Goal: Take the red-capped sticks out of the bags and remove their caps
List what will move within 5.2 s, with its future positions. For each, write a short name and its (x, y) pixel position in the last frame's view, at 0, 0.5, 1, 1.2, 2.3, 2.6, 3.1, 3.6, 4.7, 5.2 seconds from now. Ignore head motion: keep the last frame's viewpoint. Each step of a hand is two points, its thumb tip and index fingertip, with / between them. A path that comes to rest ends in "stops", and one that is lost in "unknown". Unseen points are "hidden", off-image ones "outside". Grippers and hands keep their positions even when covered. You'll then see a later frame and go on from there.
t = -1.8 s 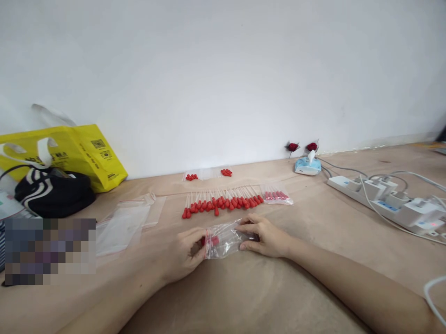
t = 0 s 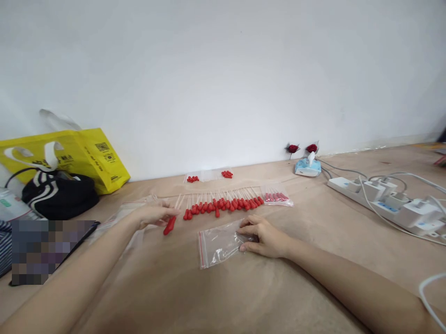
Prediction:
clear zip bag: (222, 245) (222, 244) (221, 244) (221, 244) (216, 296) (217, 298) (130, 228) (122, 230) hidden hidden
clear zip bag: (277, 197) (277, 197) (277, 197) (277, 197) (277, 197) (274, 195) (275, 195) (268, 184) (228, 241) (229, 242)
bunch of red-capped sticks: (173, 218) (190, 210) (185, 211) stops
left hand: (185, 215)/(172, 215) (198, 203)/(190, 203) unknown
right hand: (241, 251)/(235, 235) (241, 251)/(234, 235) (240, 251)/(234, 235) (241, 251)/(234, 235) (265, 198)/(264, 200) (277, 192)/(287, 189) (274, 197)/(282, 194) (268, 184)/(275, 177) (235, 253)/(229, 229) (236, 254)/(227, 228)

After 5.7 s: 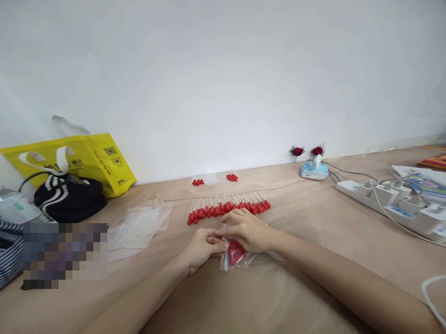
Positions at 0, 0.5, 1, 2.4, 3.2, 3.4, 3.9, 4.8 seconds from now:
clear zip bag: (245, 255) (243, 257) (241, 259) (239, 252) (240, 249) (242, 249) stops
left hand: (233, 247)/(228, 240) (231, 245)/(225, 241) (223, 241)/(221, 240) (225, 239)/(220, 238) (233, 261)/(239, 245) (235, 267)/(240, 251) (234, 255)/(237, 249) (228, 248)/(234, 251)
right hand: (228, 239)/(215, 236) (225, 237)/(219, 242) (223, 235)/(220, 238) (230, 246)/(225, 221) (250, 252)/(241, 230) stops

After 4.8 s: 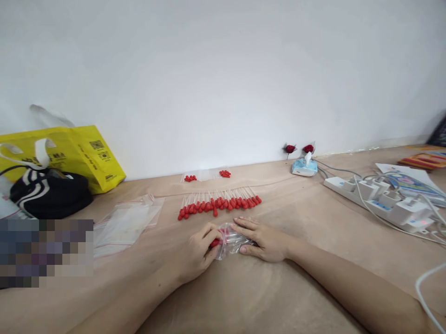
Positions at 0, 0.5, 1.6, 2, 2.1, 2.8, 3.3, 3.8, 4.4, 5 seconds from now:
clear zip bag: (233, 240) hidden (228, 242) (227, 241) (227, 241) (228, 242) (228, 242) (224, 263) (226, 267) (225, 253)
bunch of red-capped sticks: (220, 244) (208, 246) (167, 251) (197, 200) (197, 200) (193, 201) (192, 205) stops
small bunch of red-capped sticks: hidden (226, 234) (226, 234) (226, 234) (226, 234) (226, 234) (226, 234) (223, 255) (223, 273) (226, 255)
left hand: (217, 242)/(223, 244) (203, 251)/(203, 246) (175, 261)/(169, 255) (213, 201)/(204, 201) (215, 201)/(206, 199) (202, 199)/(195, 198) (196, 200)/(187, 202) (209, 231)/(211, 235) (210, 261)/(224, 252) (212, 264)/(225, 243)

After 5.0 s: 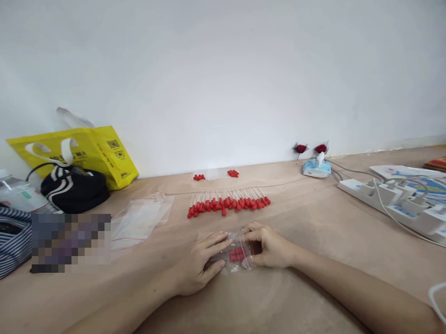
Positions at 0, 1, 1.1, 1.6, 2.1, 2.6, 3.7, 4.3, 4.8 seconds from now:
clear zip bag: (233, 252) (236, 248) (236, 248) (236, 247) (235, 246) hidden (234, 242) (224, 257) (141, 225)
small bunch of red-capped sticks: (235, 254) (255, 241) (259, 235) (283, 199) (267, 193) (264, 196) stops
right hand: (244, 268)/(234, 249) (259, 248)/(256, 240) (261, 242)/(260, 236) (284, 198)/(284, 198) (262, 192)/(264, 192) (260, 194)/(262, 198) (252, 224)/(244, 213) (252, 257)/(239, 235) unknown

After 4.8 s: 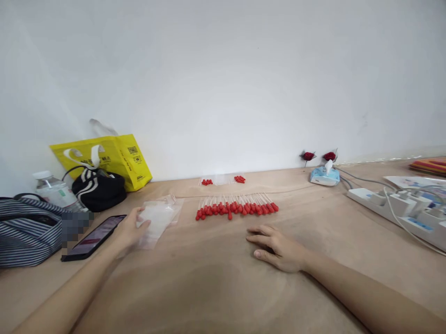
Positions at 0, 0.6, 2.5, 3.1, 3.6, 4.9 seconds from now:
clear dropper stick: hidden hidden (241, 212) (236, 237) (232, 242) (235, 236)
red rubber cap: hidden hidden (252, 214) (246, 235) (236, 251) (226, 235)
left hand: (149, 215)/(144, 210) (220, 269)/(232, 251) (147, 211)/(141, 212) (233, 237)/(237, 240) (229, 237)/(234, 242) (229, 239)/(232, 237)

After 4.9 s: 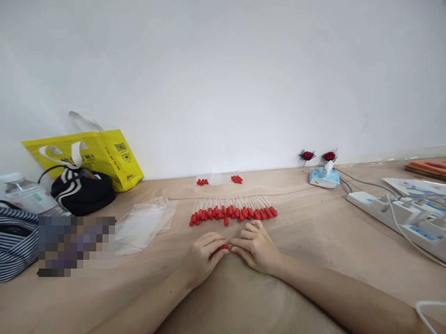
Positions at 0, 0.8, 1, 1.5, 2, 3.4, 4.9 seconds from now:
clear dropper stick: (232, 247) (237, 227) (236, 228) (231, 234) stops
red rubber cap: (223, 248) (203, 235) (204, 232) (212, 228) stops
red-capped stick: hidden hidden hidden (195, 214) (194, 215) (225, 245) (227, 252)
left hand: (226, 249)/(229, 246) (204, 235)/(210, 230) (206, 233)/(208, 229) (213, 232)/(208, 227) (202, 217)/(199, 211) (224, 250)/(229, 243) (218, 252)/(222, 258)
right hand: (233, 248)/(231, 248) (249, 236)/(235, 226) (244, 235)/(235, 235) (229, 242)/(229, 242) (242, 242)/(239, 240) (233, 246)/(228, 244) (234, 253)/(227, 252)

